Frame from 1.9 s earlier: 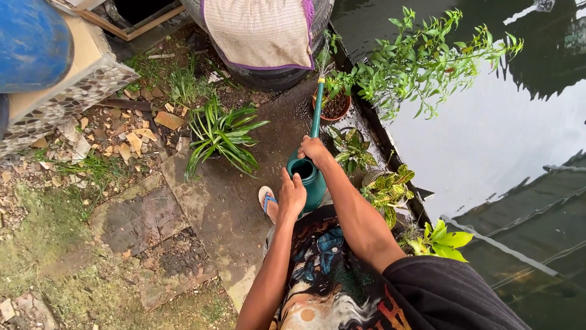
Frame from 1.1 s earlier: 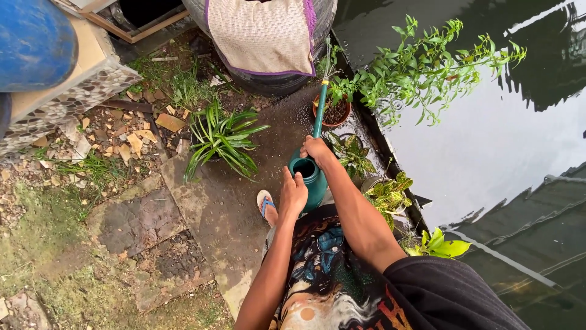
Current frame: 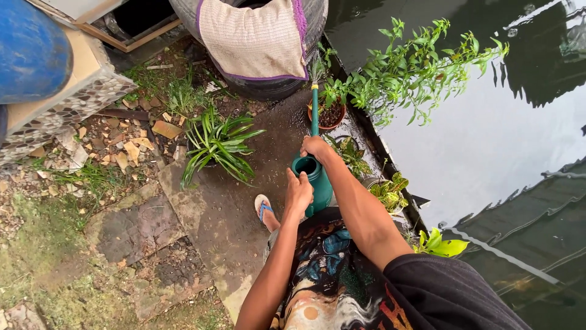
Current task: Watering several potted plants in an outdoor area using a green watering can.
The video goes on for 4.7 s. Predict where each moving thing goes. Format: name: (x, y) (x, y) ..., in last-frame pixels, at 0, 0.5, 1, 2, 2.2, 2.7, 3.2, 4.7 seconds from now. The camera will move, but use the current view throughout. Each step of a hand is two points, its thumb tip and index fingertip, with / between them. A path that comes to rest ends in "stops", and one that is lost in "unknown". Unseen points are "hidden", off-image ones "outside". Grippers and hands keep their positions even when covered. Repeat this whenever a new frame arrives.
green watering can: (312, 176) (336, 162) (345, 161) (346, 165) (345, 166) (339, 168) (338, 163) (274, 167)
left hand: (301, 174)/(288, 173) (328, 157)/(315, 159) (340, 154)/(325, 158) (342, 162)/(326, 163) (342, 163)/(325, 163) (335, 165)/(319, 165) (333, 159)/(318, 159) (259, 159)/(251, 150)
right hand: (303, 137)/(301, 149) (322, 128)/(319, 142) (329, 128)/(325, 142) (331, 132)/(328, 145) (331, 132)/(328, 146) (323, 133)/(321, 147) (324, 127)/(320, 141) (282, 133)/(274, 142)

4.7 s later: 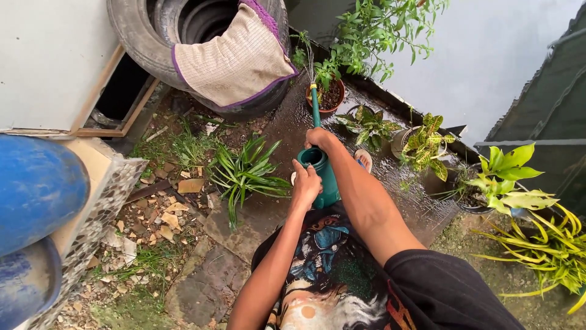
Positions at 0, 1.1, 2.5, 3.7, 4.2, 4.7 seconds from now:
green watering can: (319, 169) (315, 168) (351, 156) (354, 153) (353, 159) (352, 161)
left hand: (309, 167)/(294, 163) (304, 170)/(291, 164) (345, 156)/(330, 159) (349, 153)/(334, 155) (348, 159)/(332, 161) (346, 161)/(331, 163)
right hand: (306, 135)/(302, 147) (303, 133)/(299, 145) (330, 133)/(329, 146) (332, 130)/(331, 143) (329, 139)/(329, 150) (330, 139)/(328, 152)

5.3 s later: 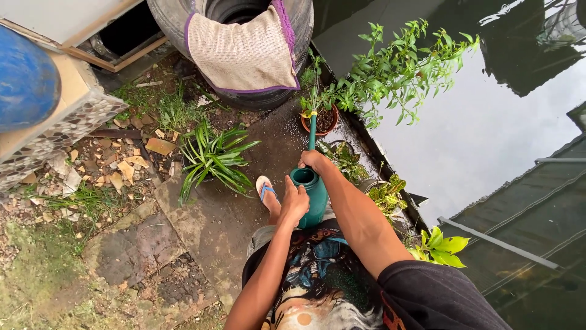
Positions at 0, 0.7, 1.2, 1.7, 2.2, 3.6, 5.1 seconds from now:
left hand: (299, 188)/(287, 180) (306, 184)/(288, 178) (305, 187)/(288, 178) (305, 186)/(288, 177) (309, 188)/(292, 179) (310, 181)/(293, 172) (304, 181)/(287, 173)

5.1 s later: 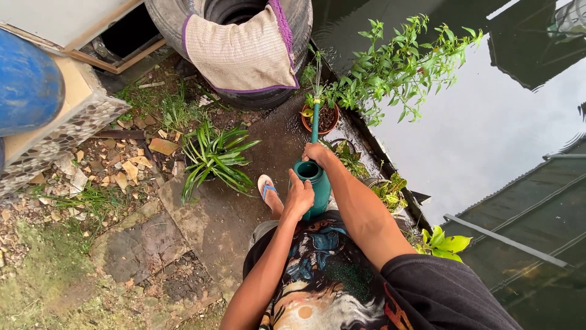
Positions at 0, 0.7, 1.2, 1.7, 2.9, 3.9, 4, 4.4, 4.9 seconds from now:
green watering can: (312, 179) (311, 179) (306, 185) (297, 187) (247, 197) (254, 197) (256, 198) (270, 208) (289, 217)
left hand: (305, 181)/(289, 173) (304, 181)/(287, 173) (299, 184)/(284, 178) (289, 188)/(274, 181) (229, 196)/(221, 186) (235, 199)/(228, 189) (237, 200)/(230, 190) (254, 214)/(244, 203) (279, 229)/(263, 216)
right hand: (305, 147)/(301, 157) (303, 147)/(298, 159) (299, 153)/(295, 165) (293, 158)/(288, 169) (256, 165)/(248, 174) (259, 168)/(252, 177) (260, 167)/(253, 177) (270, 176)/(266, 185) (286, 184)/(281, 192)

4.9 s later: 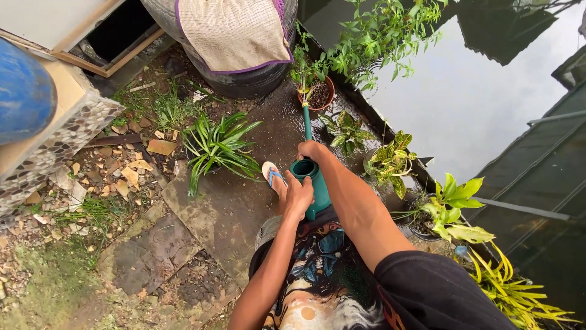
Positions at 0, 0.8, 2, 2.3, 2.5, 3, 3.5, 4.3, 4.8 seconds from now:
green watering can: (310, 178) (323, 180) (322, 171) (322, 169) (321, 168) (314, 156) (303, 156) (307, 165) (332, 176)
left hand: (306, 181)/(286, 176) (322, 186)/(299, 179) (323, 176)/(300, 169) (323, 173)/(300, 167) (322, 171)/(299, 164) (310, 157)/(291, 150) (300, 150)/(280, 146) (309, 159)/(288, 153) (335, 171)/(314, 159)
right hand: (300, 150)/(296, 160) (309, 146)/(306, 158) (307, 139)/(304, 152) (307, 137)/(305, 150) (307, 136)/(305, 148) (303, 121)/(299, 136) (297, 127)/(293, 140) (303, 136)/(298, 148) (330, 143)/(322, 155)

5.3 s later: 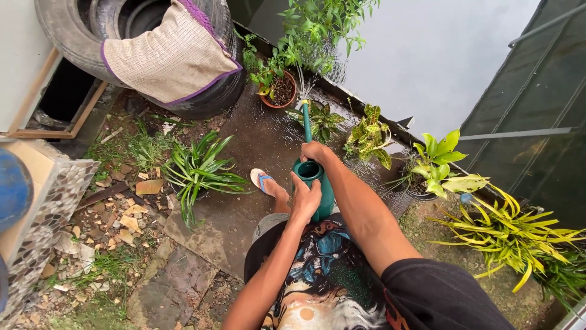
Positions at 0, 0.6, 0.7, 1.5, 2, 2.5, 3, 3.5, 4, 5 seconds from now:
green watering can: (313, 179) (329, 180) (329, 178) (262, 164) (237, 146) (253, 102) (305, 80) (285, 104) (305, 93) (284, 103)
left hand: (311, 179)/(290, 174) (333, 187)/(307, 177) (334, 188)/(308, 177) (248, 166)/(233, 158) (213, 142)/(206, 133) (229, 97)/(222, 85) (294, 65)/(280, 58) (276, 87)/(260, 86) (297, 82)/(280, 73) (276, 97)/(257, 86)
right hand: (302, 145)/(297, 159) (314, 144)/(312, 156) (318, 141)/(313, 152) (243, 134)/(253, 139) (243, 113)/(237, 120) (266, 58)/(255, 69) (310, 43)/(299, 56) (284, 73)/(274, 84) (310, 54)/(299, 64) (286, 66)/(276, 75)

